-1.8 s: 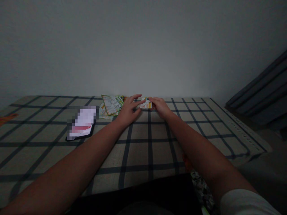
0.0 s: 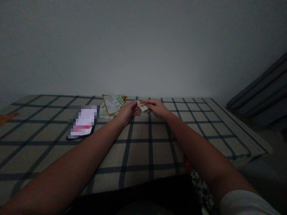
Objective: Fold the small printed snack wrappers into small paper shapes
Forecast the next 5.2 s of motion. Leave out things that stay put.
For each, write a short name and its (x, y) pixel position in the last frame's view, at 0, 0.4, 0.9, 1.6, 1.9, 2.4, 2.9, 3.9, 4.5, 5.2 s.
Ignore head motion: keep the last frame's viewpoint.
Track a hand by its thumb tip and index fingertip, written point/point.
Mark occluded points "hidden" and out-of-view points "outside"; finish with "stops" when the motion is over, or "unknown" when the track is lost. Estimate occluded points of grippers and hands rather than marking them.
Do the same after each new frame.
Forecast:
left hand: (139, 101)/(140, 106) (143, 102)/(143, 105) (143, 104)/(143, 108) (145, 105)/(144, 108) (144, 104)/(144, 104) (144, 105)/(145, 105) (143, 105)/(145, 105) (142, 105)/(143, 104) (142, 107)/(143, 108) (140, 105)/(141, 109)
right hand: (144, 105)/(139, 104) (145, 106)/(140, 105) (142, 105)/(143, 104) (144, 104)/(145, 103) (143, 102)/(145, 104) (144, 101)/(146, 103) (144, 101)/(147, 104) (145, 99)/(145, 103) (143, 103)/(147, 108) (144, 105)/(144, 108)

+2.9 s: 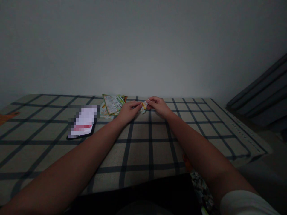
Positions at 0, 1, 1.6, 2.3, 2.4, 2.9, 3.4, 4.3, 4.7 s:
left hand: (144, 105)/(145, 105) (142, 105)/(143, 104) (142, 107)/(144, 108) (140, 105)/(141, 108) (140, 106)/(139, 110) (140, 101)/(140, 105) (142, 102)/(141, 107) (139, 101)/(140, 104) (137, 101)/(139, 105)
right hand: (145, 101)/(148, 104) (145, 99)/(145, 103) (143, 103)/(148, 108) (144, 105)/(145, 108) (143, 106)/(144, 109) (142, 108)/(141, 110) (143, 108)/(145, 110) (142, 105)/(146, 110) (142, 105)/(146, 110)

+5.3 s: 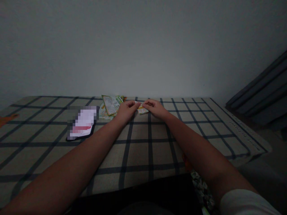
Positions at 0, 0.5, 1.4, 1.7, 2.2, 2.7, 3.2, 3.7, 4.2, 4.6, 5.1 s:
left hand: (141, 104)/(139, 108) (142, 106)/(141, 108) (137, 99)/(139, 99) (138, 99)/(139, 101) (140, 101)/(141, 103) (139, 101)/(140, 103) (137, 100)/(139, 102) (140, 101)/(140, 100) (142, 104)/(139, 105) (143, 104)/(137, 106) (145, 108)/(140, 110)
right hand: (141, 106)/(143, 107) (142, 107)/(143, 108) (143, 104)/(141, 102) (144, 104)/(142, 101) (143, 106)/(144, 105) (144, 104)/(142, 102) (145, 104)/(141, 100) (144, 106)/(145, 105) (144, 103)/(147, 102) (144, 103)/(146, 101) (143, 104)/(144, 94)

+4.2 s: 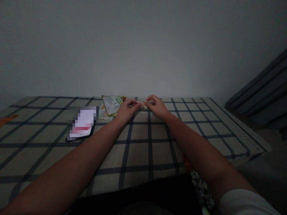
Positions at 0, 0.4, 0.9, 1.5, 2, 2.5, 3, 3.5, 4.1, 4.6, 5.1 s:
left hand: (142, 104)/(139, 105) (143, 104)/(137, 106) (145, 108)/(140, 110) (143, 110)/(140, 113) (143, 108)/(141, 111) (143, 107)/(140, 109) (145, 108)/(141, 111) (142, 108)/(140, 111) (143, 108)/(140, 112) (145, 109)/(142, 113) (141, 105)/(143, 107)
right hand: (144, 103)/(147, 102) (144, 103)/(146, 101) (143, 104)/(144, 94) (143, 106)/(142, 106) (143, 106)/(137, 100) (143, 106)/(138, 102) (143, 105)/(140, 105) (146, 103)/(140, 100) (146, 104)/(145, 105) (143, 106)/(141, 105) (144, 104)/(142, 104)

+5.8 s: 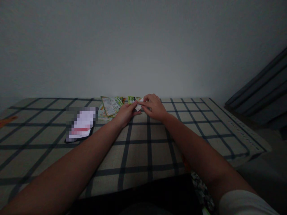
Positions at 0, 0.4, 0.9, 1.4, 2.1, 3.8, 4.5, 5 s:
left hand: (139, 101)/(139, 106) (140, 101)/(141, 104) (139, 100)/(141, 105) (140, 103)/(138, 108) (139, 101)/(140, 103) (136, 100)/(136, 106) (135, 97)/(135, 100) (134, 98)/(134, 100)
right hand: (143, 107)/(137, 104) (142, 99)/(141, 104) (140, 103)/(143, 107) (141, 101)/(140, 106) (141, 104)/(141, 105) (139, 104)/(142, 107) (140, 103)/(142, 105) (140, 103)/(141, 104)

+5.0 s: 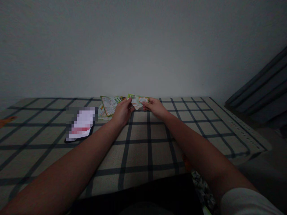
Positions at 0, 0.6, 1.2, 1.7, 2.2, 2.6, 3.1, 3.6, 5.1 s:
small white and green folded snack wrapper: (138, 102) (138, 100) (139, 98) (140, 100) (141, 100) (142, 102) (143, 107) (142, 112) (140, 106)
left hand: (134, 97)/(134, 100) (138, 100)/(137, 101) (136, 98)/(132, 103) (137, 102)/(135, 98) (138, 99)/(135, 101) (139, 99)/(138, 104) (144, 109)/(143, 100) (147, 111)/(145, 114) (140, 105)/(140, 108)
right hand: (140, 103)/(141, 104) (142, 100)/(143, 102) (145, 98)/(145, 99) (147, 100)/(146, 98) (147, 99)/(148, 98) (145, 96)/(148, 99) (145, 99)/(147, 99) (141, 105)/(143, 102) (139, 105)/(141, 107)

